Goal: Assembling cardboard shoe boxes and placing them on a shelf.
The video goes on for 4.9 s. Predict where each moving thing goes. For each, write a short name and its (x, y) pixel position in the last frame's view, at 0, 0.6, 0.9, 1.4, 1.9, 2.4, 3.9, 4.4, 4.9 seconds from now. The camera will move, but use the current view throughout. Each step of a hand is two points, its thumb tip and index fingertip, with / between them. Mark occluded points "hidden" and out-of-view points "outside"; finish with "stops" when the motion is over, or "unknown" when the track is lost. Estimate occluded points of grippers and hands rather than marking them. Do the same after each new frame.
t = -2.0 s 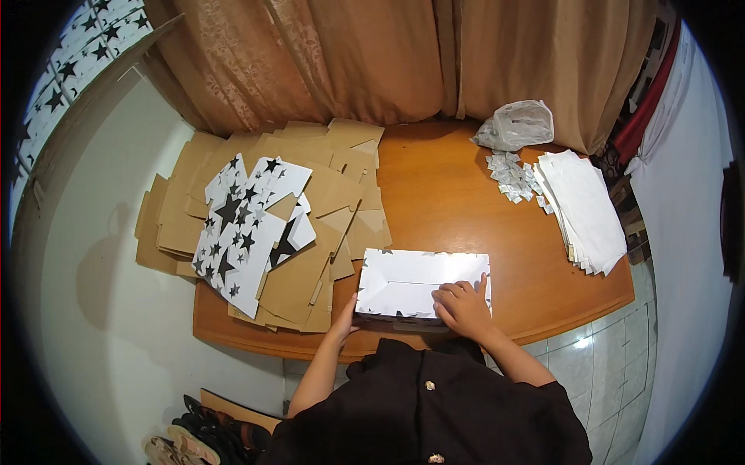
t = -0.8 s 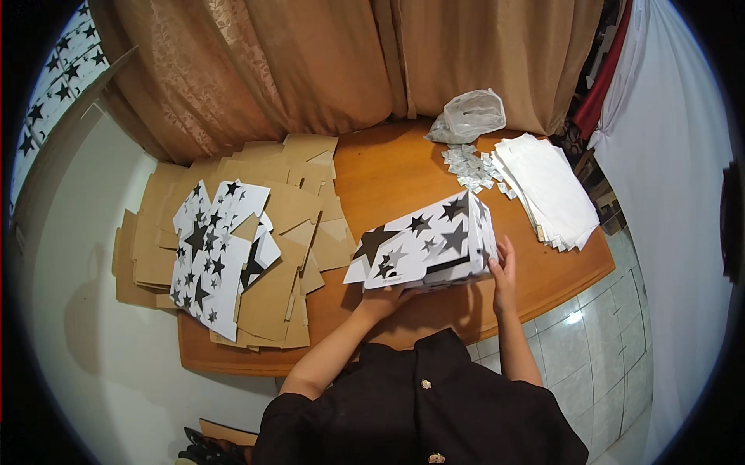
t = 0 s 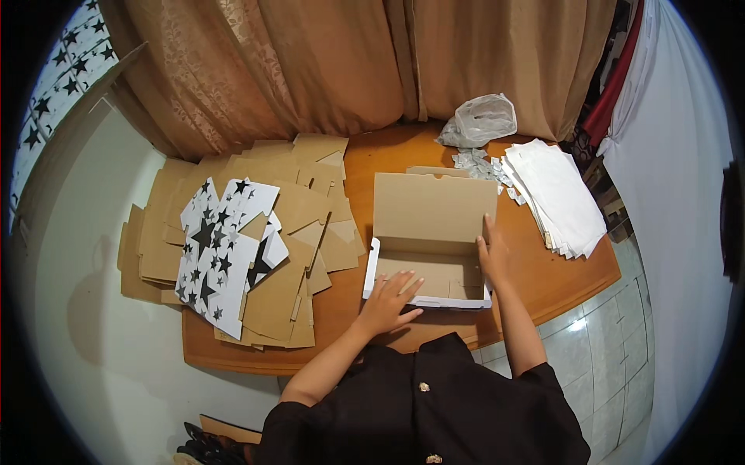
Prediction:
star-patterned cardboard shoe box: (431, 250) (430, 238) (429, 238) (426, 223) stops
white tissue paper sheet: (559, 195) (559, 195) (560, 191) (532, 179) (516, 236) (516, 247) (424, 267) (432, 249) (431, 254)
left hand: (419, 314)/(421, 282) (409, 300)/(396, 272) (409, 303)/(395, 278) (415, 272)/(406, 249) (438, 248)/(444, 250) (434, 249)/(442, 251) (393, 219)/(381, 194) (434, 279)/(445, 267) (440, 281)/(451, 273)
right hand: (478, 240)/(491, 216) (549, 235)/(553, 230) (552, 225)/(554, 221) (528, 214)/(531, 214) (499, 270)/(509, 233) (489, 298)/(494, 292) (475, 271)/(479, 276) (489, 256)/(493, 254) (511, 217)/(518, 203)

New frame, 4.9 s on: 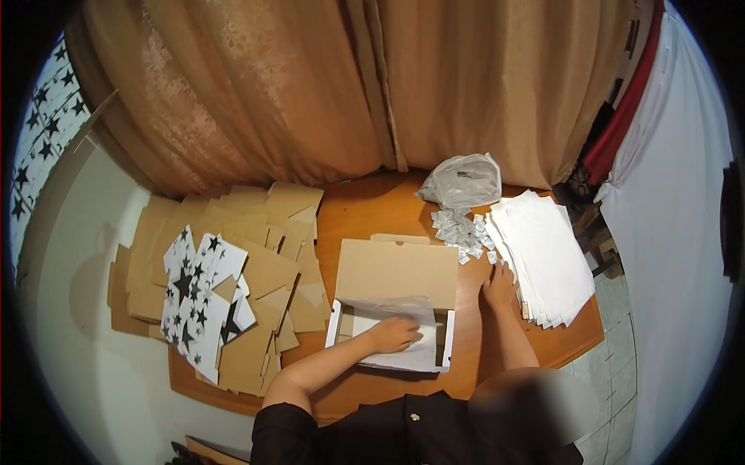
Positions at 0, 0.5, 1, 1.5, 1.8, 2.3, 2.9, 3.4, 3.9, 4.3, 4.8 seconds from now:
white tissue paper sheet: (396, 328) (394, 334) (393, 331) (393, 331) (389, 343) (380, 338) (387, 329) (379, 333) (382, 334) (388, 331) (382, 335)
left hand: (407, 347)/(420, 339) (394, 370)/(395, 351) (385, 332)/(383, 327) (385, 324)/(389, 308) (368, 326)/(373, 316) (373, 312)/(372, 308) (372, 320)/(378, 321) (354, 339)/(361, 320) (371, 317)/(374, 300) (369, 337)/(366, 336) (365, 338)/(364, 337)
right hand: (490, 279)/(499, 265) (494, 275)/(503, 267) (492, 309)/(491, 302) (431, 305)/(420, 291) (436, 332)/(425, 326) (408, 330)/(393, 320) (412, 338)/(399, 329) (408, 310)/(403, 292) (408, 309)/(399, 292) (421, 342)/(415, 338) (377, 314)/(378, 313)

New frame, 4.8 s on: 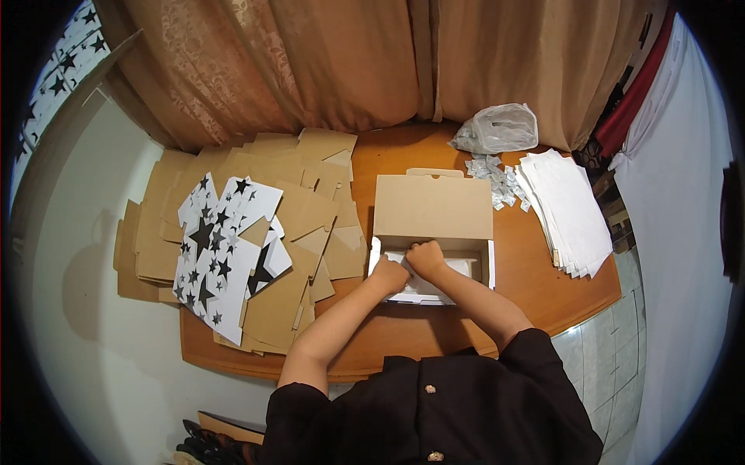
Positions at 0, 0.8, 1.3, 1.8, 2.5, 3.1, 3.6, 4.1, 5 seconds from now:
star-patterned cardboard shoe box: (433, 236) (433, 236) (434, 253) (434, 272) (430, 271) stops
left hand: (402, 285)/(400, 285) (402, 275)/(402, 254) (403, 303)/(415, 295) (413, 309)/(423, 300) (413, 313)/(416, 311) (410, 299)/(412, 288) (415, 297)/(413, 289) stops
right hand: (414, 259)/(415, 258) (470, 216)/(473, 197) (516, 208)/(501, 206) (470, 297)/(484, 269) (449, 305)/(444, 290) (445, 302)/(442, 290) (434, 306)/(432, 298) (436, 305)/(431, 298) (435, 309)/(435, 303)

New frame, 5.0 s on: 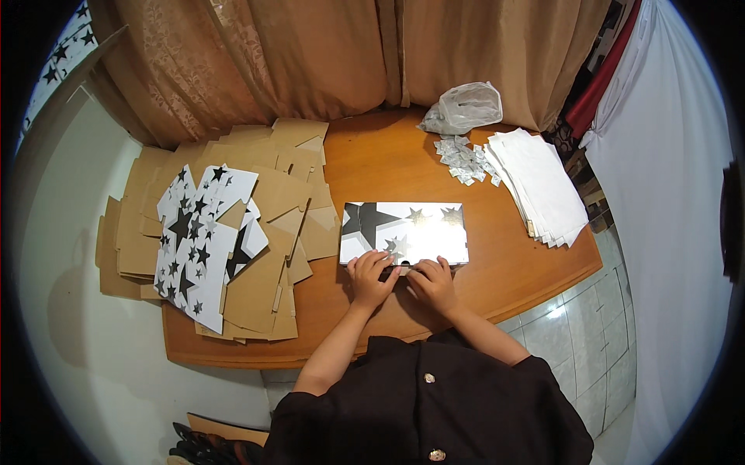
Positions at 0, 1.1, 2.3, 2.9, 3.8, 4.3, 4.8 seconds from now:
star-patterned cardboard shoe box: (403, 235) (402, 236) (403, 231) (401, 235) (430, 323) outside hidden
left hand: (397, 270)/(391, 261) (395, 270)/(391, 263) (399, 264)/(391, 247) (395, 278)/(385, 259) (431, 362)/(425, 346) outside unknown
right hand: (414, 283)/(412, 276) (413, 276)/(411, 272) (413, 266)/(413, 239) (442, 217)/(449, 206) (486, 363)/(485, 327) outside unknown

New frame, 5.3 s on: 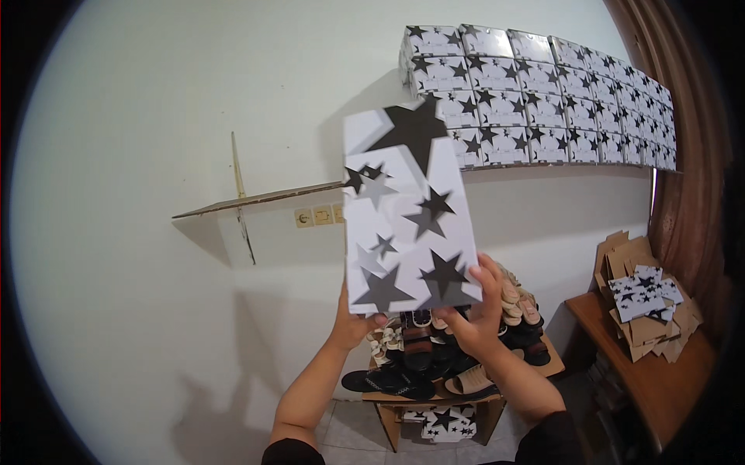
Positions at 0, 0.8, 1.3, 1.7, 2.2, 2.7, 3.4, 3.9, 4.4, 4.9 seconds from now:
star-patterned cardboard shoe box: (407, 212) (384, 136) (388, 120) (388, 121) (388, 121) (388, 121) hidden hidden hidden hidden
star-patterned cardboard shoe box: (638, 293) (638, 293) (638, 293) (638, 293) (638, 293) (638, 293) (638, 295) (647, 281) (679, 288) (687, 359)
left hand: (381, 325)/(361, 267) (368, 155)/(352, 139) (369, 128)/(363, 124) (363, 140)/(356, 123) (464, 327)/(471, 314) (582, 353)/(585, 347) (613, 337)/(620, 320) (616, 273)/(619, 270) (660, 260)/(660, 261) (692, 305)/(692, 306)
right hand: (437, 309)/(469, 267) (403, 158)/(420, 120) (401, 149)/(406, 132) (429, 214)/(431, 196) (552, 323)/(559, 314) (611, 365)/(619, 357) (639, 336)/(641, 332) (654, 327)/(660, 320) (705, 339)/(706, 341) unknown

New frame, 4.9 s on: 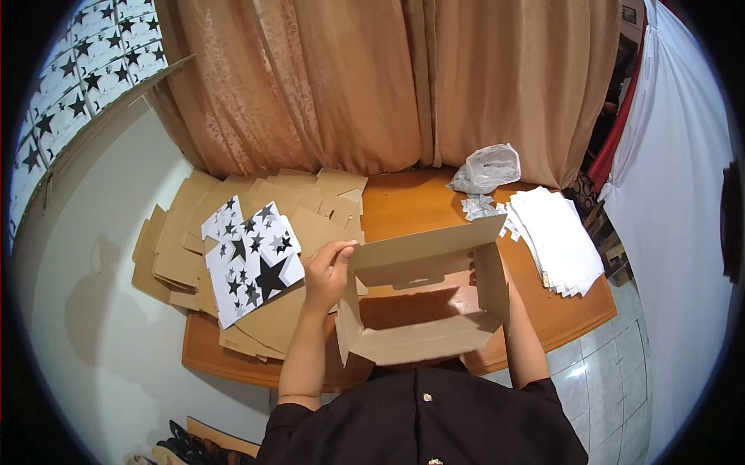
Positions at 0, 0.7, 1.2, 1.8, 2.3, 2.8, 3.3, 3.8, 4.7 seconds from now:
star-patterned cardboard shoe box: (421, 293) (413, 325) (416, 325) (426, 324) (422, 306) (427, 310) (416, 322) (418, 312) (419, 318)
left hand: (351, 249)/(351, 245) (347, 315)/(361, 323) (339, 283)/(351, 283) (369, 281)/(384, 286) (347, 268)/(331, 253) (407, 324)/(409, 280) (404, 337)/(404, 326) (346, 302)/(333, 285) (391, 336)/(389, 328)
right hand: (481, 245)/(472, 256) (478, 274)/(468, 279) (471, 282)/(465, 279) (493, 289)/(487, 291) (482, 298)/(489, 272) (489, 305)/(490, 284) (453, 319)/(453, 299) (475, 312)/(468, 315) (448, 334)/(443, 324)

